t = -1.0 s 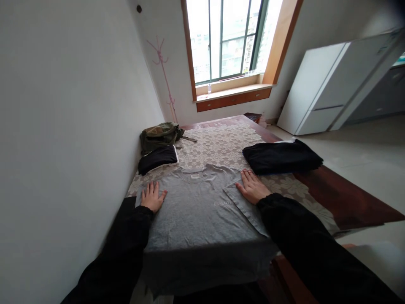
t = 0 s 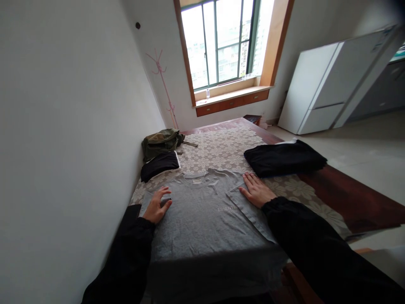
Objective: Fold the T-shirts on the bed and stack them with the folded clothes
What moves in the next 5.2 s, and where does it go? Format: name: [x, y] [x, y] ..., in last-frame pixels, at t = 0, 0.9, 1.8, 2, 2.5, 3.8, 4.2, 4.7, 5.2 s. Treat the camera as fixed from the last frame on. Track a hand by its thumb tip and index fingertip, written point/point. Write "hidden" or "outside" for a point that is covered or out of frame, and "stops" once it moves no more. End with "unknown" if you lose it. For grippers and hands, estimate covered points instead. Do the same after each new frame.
gray T-shirt: [204, 225] [200, 228] [198, 231] [192, 235] [178, 237] [174, 243] [180, 248] stops
left hand: [170, 201]/[170, 196] [144, 256]/[149, 256] [141, 258]/[146, 256] [142, 259]/[147, 255] [138, 257]/[142, 253] [158, 224]/[162, 214] [163, 207]/[158, 196] [161, 201]/[152, 193] [164, 201]/[151, 193]
right hand: [240, 188]/[242, 175] [241, 188]/[243, 176] [235, 191]/[234, 180] [198, 203]/[194, 194] [172, 203]/[173, 203] [167, 222]/[162, 220] [169, 216]/[168, 198] [242, 190]/[249, 178] [237, 192]/[246, 178]

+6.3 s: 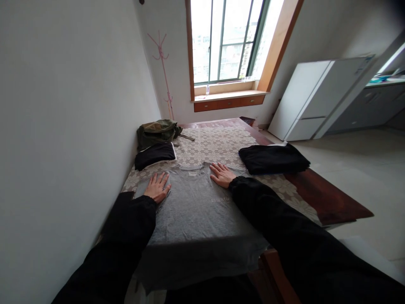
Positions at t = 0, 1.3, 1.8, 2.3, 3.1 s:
left hand: [169, 185]/[168, 175] [178, 179]/[177, 170] stops
right hand: [211, 175]/[210, 167] [207, 239]/[187, 216] unknown

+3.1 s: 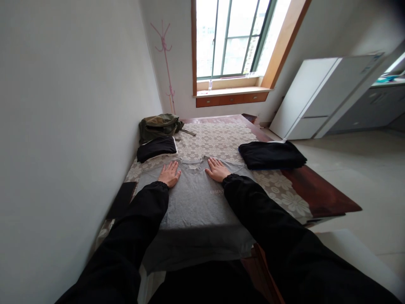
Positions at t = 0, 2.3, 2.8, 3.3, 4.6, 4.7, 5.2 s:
gray T-shirt: [196, 209] [197, 213] [197, 213] [201, 197] [200, 199] [201, 196] [200, 194]
right hand: [206, 168]/[208, 160] [313, 258]/[300, 241] [313, 225]/[310, 222] unknown

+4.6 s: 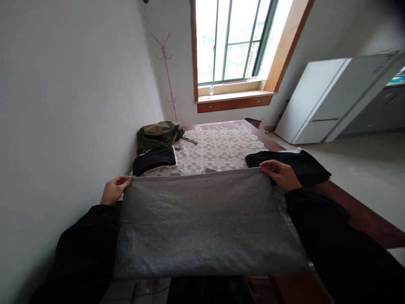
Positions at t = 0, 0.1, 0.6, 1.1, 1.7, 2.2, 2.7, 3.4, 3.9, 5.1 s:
gray T-shirt: [202, 221] [203, 219] [203, 215] [202, 212] [201, 212] [201, 208] [200, 209] [196, 213] [198, 219] [198, 222]
right hand: [257, 171]/[258, 169] [255, 172]/[257, 170] [251, 165]/[250, 163] [251, 165]/[250, 162] [256, 170]/[254, 161] [304, 252]/[303, 249] [294, 254]/[293, 247] [298, 251]/[300, 254] [299, 253]/[303, 251] outside/[198, 277]

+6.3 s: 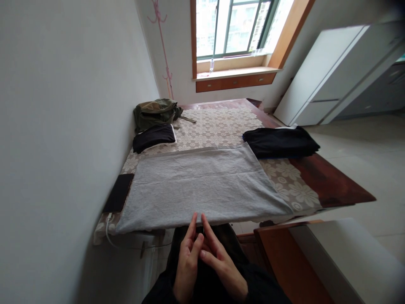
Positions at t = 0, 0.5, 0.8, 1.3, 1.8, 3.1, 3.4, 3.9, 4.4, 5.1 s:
left hand: [201, 235]/[197, 216] [195, 235]/[185, 217] [187, 236]/[175, 219] [163, 234]/[150, 221] [141, 235]/[128, 223] [193, 218]/[191, 205] [194, 214]/[197, 202] [184, 221]/[183, 208] [145, 225]/[152, 212] [189, 215]/[199, 206]
right hand: [202, 254]/[202, 216] [211, 247]/[216, 214] [218, 244]/[223, 214] [242, 233]/[250, 211] [264, 228]/[275, 209] [202, 228]/[199, 204] [202, 223]/[197, 201] [208, 225]/[210, 202] [239, 217]/[241, 201] [205, 223]/[202, 203]

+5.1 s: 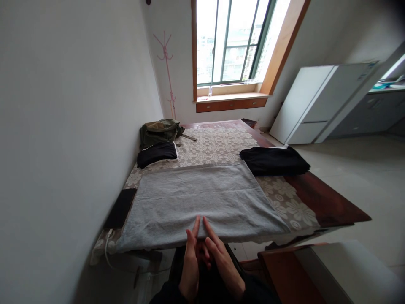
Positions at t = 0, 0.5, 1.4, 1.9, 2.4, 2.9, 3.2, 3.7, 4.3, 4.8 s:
gray T-shirt: [199, 203] [199, 203] [199, 203] [199, 203] [199, 203] [197, 204] [197, 204] [199, 211] [199, 195] [198, 194]
left hand: [190, 230]/[199, 222] [142, 241]/[158, 225] [181, 230]/[192, 222] [148, 235]/[161, 223] [130, 239]/[136, 227] [128, 241]/[123, 233] [124, 248]/[118, 236] [114, 245]/[112, 244] [126, 189]/[126, 188] [137, 185]/[136, 185]
right hand: [206, 238]/[202, 219] [243, 232]/[245, 217] [201, 239]/[204, 219] [227, 234]/[231, 217] [260, 232]/[264, 217] [276, 231]/[275, 218] [281, 231]/[280, 219] [295, 228]/[292, 224] [263, 171]/[261, 171] [251, 172]/[252, 172]

